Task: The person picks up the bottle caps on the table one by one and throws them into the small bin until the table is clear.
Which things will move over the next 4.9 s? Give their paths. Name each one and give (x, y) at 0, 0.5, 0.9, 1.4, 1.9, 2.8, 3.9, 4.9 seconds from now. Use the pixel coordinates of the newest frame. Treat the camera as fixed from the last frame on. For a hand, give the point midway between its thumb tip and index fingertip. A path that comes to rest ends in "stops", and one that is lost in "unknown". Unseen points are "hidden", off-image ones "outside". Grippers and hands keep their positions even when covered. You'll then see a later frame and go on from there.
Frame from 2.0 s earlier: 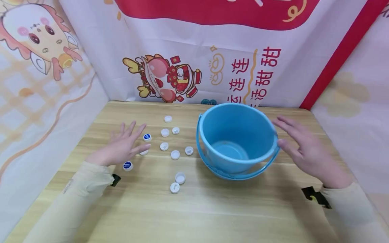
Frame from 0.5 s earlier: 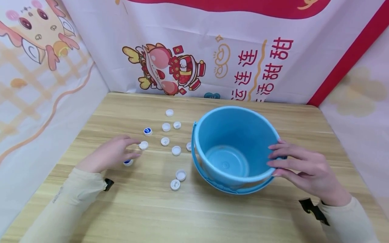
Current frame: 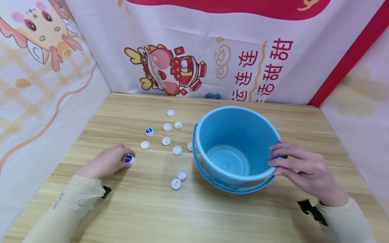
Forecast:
white cap with blue label: (129, 159) (132, 153) (151, 132) (205, 118) (224, 118) hidden hidden hidden
left hand: (131, 160) (134, 153) (155, 133) (206, 123) (225, 122) (196, 126) (171, 184) (174, 184)

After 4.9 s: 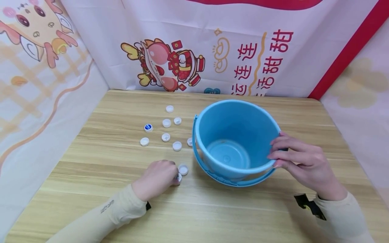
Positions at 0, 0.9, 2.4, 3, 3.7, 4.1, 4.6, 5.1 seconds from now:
white cap with inner print: (178, 178) (169, 168) (230, 115) hidden hidden hidden hidden hidden
left hand: (174, 180) (168, 170) (229, 115) (222, 118) (181, 135) (177, 157) (181, 171) (181, 170)

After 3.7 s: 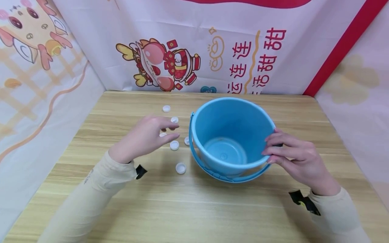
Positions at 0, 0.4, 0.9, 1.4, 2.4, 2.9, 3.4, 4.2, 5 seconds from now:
white bottle cap: (181, 168) (181, 168) (181, 168) (181, 167) (178, 154) (182, 142) (189, 139) (192, 125) (249, 122)
left hand: (178, 134) (174, 156) (178, 170) (179, 169) (177, 156) (181, 145) (190, 142) (191, 129) (243, 123)

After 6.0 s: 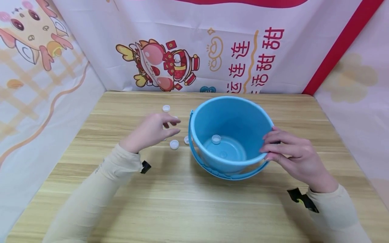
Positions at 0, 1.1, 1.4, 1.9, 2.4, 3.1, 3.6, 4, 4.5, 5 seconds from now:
white bottle cap: (174, 144) (174, 147) (172, 147) (167, 135) (169, 134) (171, 132) (172, 116) (192, 113) (215, 114) (227, 119)
left hand: (178, 127) (175, 147) (173, 147) (168, 137) (171, 136) (172, 134) (175, 118) (195, 114) (217, 117) (229, 122)

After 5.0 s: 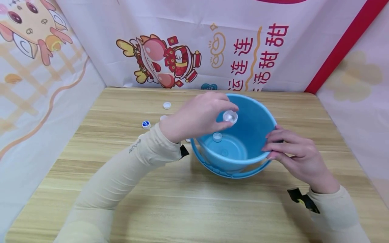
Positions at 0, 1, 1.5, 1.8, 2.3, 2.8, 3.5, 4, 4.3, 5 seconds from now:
white bottle cap: (230, 117) (224, 149) stops
white bottle cap: (188, 140) (188, 140) (188, 140) (188, 140) (186, 138) (184, 137) (176, 122) (182, 115) (187, 115) (188, 118)
left hand: (232, 120) (191, 112) (187, 122) (193, 131) (192, 136) (183, 140) (176, 125) (183, 119) (187, 119) (185, 122)

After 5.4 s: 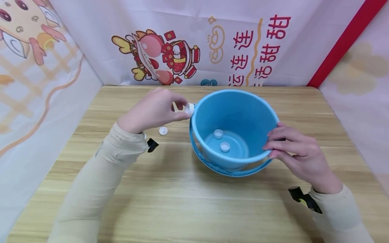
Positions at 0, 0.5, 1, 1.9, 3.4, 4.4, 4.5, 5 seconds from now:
white bottle cap: (190, 109) (221, 107) hidden hidden hidden hidden hidden hidden
white bottle cap: (141, 137) (141, 137) (141, 137) (141, 137) (140, 140) (154, 117) (161, 114) (197, 105)
left hand: (188, 113) (218, 112) (201, 108) (139, 136) (140, 142) (156, 118) (163, 115) (199, 107)

